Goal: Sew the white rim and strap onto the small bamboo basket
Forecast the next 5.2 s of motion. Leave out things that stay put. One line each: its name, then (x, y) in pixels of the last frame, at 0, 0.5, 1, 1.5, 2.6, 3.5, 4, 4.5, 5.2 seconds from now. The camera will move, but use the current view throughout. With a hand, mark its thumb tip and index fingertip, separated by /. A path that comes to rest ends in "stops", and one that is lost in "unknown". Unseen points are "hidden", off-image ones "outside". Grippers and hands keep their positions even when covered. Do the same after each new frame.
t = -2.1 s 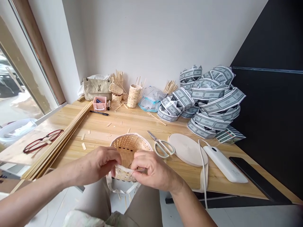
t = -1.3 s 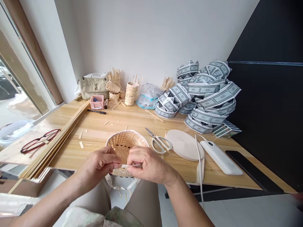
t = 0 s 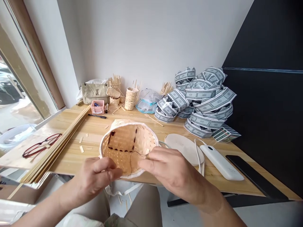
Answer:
small woven bamboo basket: (128, 149) (128, 146) (127, 147) (131, 161) (130, 163) (127, 150) (125, 143) (118, 134) (95, 120)
needle with brown thread: (137, 163) (135, 166) (133, 166) (131, 169) (128, 173) (123, 164) (120, 156) (118, 149) (148, 162)
white fabric strap: (111, 192) (113, 192) (112, 188) (106, 191) (107, 190) (108, 188) (106, 189) (102, 186) (92, 176)
left hand: (113, 171)/(122, 172) (113, 172)/(119, 174) (113, 170)/(120, 172) (123, 171)/(128, 179) (120, 173)/(127, 184) (120, 161)/(125, 168) (118, 157)/(121, 168) (115, 149)/(121, 152) (97, 140)/(103, 136)
right hand: (147, 161)/(143, 169) (141, 168)/(142, 172) (140, 168)/(142, 174) (136, 165)/(133, 173) (132, 168)/(130, 177) (127, 166)/(126, 161) (126, 161)/(114, 154) (120, 152)/(119, 156) (149, 162)/(142, 162)

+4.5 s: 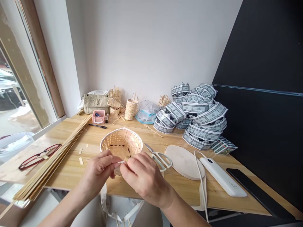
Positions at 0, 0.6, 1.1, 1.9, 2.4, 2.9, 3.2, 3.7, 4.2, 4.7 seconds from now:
small woven bamboo basket: (121, 147) (100, 132) (111, 143) (119, 145) (115, 141) (114, 143) (115, 144) (117, 147) (121, 146) (125, 154)
needle with brown thread: (121, 162) (151, 177) (138, 169) (120, 158) (120, 157) (125, 168) (126, 167) (126, 166) (129, 160) (129, 152)
white fabric strap: (105, 203) (94, 192) (93, 188) (97, 192) (102, 196) (112, 204) (110, 202) (111, 205) stops
left hand: (118, 162)/(124, 166) (100, 152)/(107, 149) (103, 150)/(106, 150) (111, 155)/(114, 153) (112, 158)/(116, 155) (117, 167)/(123, 164) (116, 166)/(123, 163) (116, 171)/(124, 166) (113, 171)/(124, 167) (116, 179)/(129, 179)
right hand: (124, 166)/(123, 170) (153, 177)/(145, 177) unknown

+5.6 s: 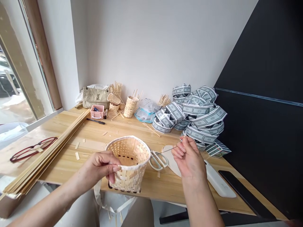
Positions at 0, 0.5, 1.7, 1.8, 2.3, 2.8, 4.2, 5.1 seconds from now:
small woven bamboo basket: (128, 163) (124, 149) (124, 150) (124, 151) (127, 163) (129, 168) (123, 157) (117, 146)
needle with brown thread: (180, 141) (146, 162) (126, 174) (126, 174) (127, 175) (125, 178) hidden (118, 156)
white fabric strap: (98, 196) (101, 200) (106, 201) (106, 202) (98, 200) (99, 202) (99, 199) (97, 197)
left hand: (123, 166)/(121, 173) (107, 176)/(119, 174) (103, 181)/(118, 179) (105, 181)/(117, 179) (115, 176)/(121, 187) (119, 178)/(121, 189) (119, 164)/(119, 174) (116, 155)/(121, 158)
right hand: (183, 136)/(183, 139) (157, 159)/(149, 162) (134, 174)/(132, 179) (135, 175)/(134, 180) (135, 174)/(132, 182) (131, 175)/(127, 185) (121, 169)/(113, 163) (115, 165)/(116, 170)

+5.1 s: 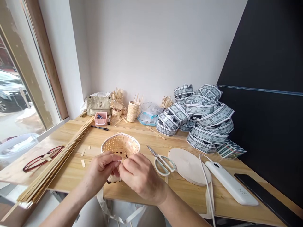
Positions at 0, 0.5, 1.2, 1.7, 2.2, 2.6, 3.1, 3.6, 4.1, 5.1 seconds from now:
small woven bamboo basket: (120, 152) (104, 139) (120, 149) (120, 148) (113, 141) (109, 142) (117, 146) (119, 148) (122, 154) (124, 172)
needle with brown thread: (120, 162) (147, 176) (121, 161) (120, 159) (120, 161) (123, 168) (126, 166) (138, 159) (144, 151) (180, 144)
white fabric strap: (102, 204) (95, 195) (98, 193) (100, 194) (102, 199) (107, 209) (114, 215) (107, 210) (106, 211) (102, 207)
left hand: (119, 161)/(124, 164) (105, 151)/(110, 148) (112, 154)/(112, 154) (114, 156)/(114, 157) (113, 160)/(118, 159) (115, 168)/(124, 164) (119, 174)/(126, 167) (112, 175)/(123, 171) (116, 177)/(124, 180) (122, 174)/(116, 179)
right hand: (118, 172)/(120, 177) (154, 180)/(147, 179) (129, 169)/(117, 165) (130, 172)/(118, 158) (130, 174)/(118, 160) (130, 171)/(122, 177) (131, 171)/(123, 161) (142, 163)/(133, 162) (140, 151)/(142, 158) (178, 146)/(181, 148)

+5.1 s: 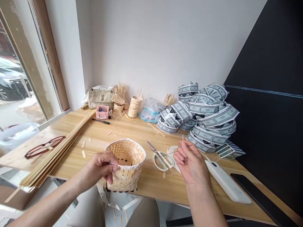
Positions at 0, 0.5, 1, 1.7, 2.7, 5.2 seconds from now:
small woven bamboo basket: (125, 164) (125, 157) (124, 149) (126, 150) (133, 164) (121, 143)
needle with brown thread: (183, 141) (149, 159) (130, 170) (129, 172) (130, 174) (144, 168)
white fabric strap: (103, 195) (104, 196) (106, 197) (108, 196) (105, 201) (99, 186)
right hand: (181, 142)/(183, 145) (159, 160)/(150, 162) (137, 171)/(135, 176) (136, 171)/(134, 176) (135, 172)/(136, 185) (153, 170)/(146, 168)

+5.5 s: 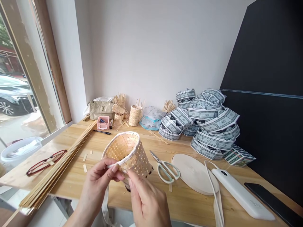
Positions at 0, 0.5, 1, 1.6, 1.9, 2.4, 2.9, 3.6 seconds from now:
small woven bamboo basket: (127, 158) (127, 158) (117, 149) (121, 154) (120, 154) (126, 159) (127, 158) (125, 166)
needle with brown thread: (128, 171) (127, 172) (129, 174) (131, 183) (133, 181) (132, 177) (130, 177) (161, 152)
white fabric strap: (105, 208) (106, 211) (110, 218) outside outside (114, 224) (113, 226) (103, 216)
left hand: (118, 165)/(119, 168) (120, 167)/(122, 172) (119, 173)/(125, 171) (125, 183)/(132, 179) (123, 182)/(131, 178) (123, 187)/(133, 182) (120, 193)/(134, 188) (124, 175)/(127, 181)
right hand: (134, 181)/(125, 169) (137, 186)/(126, 170) (138, 184)/(127, 177) (137, 180)/(130, 187) (140, 187)/(134, 173) (137, 184)/(128, 175) (133, 174)/(133, 184) (161, 153)/(160, 156)

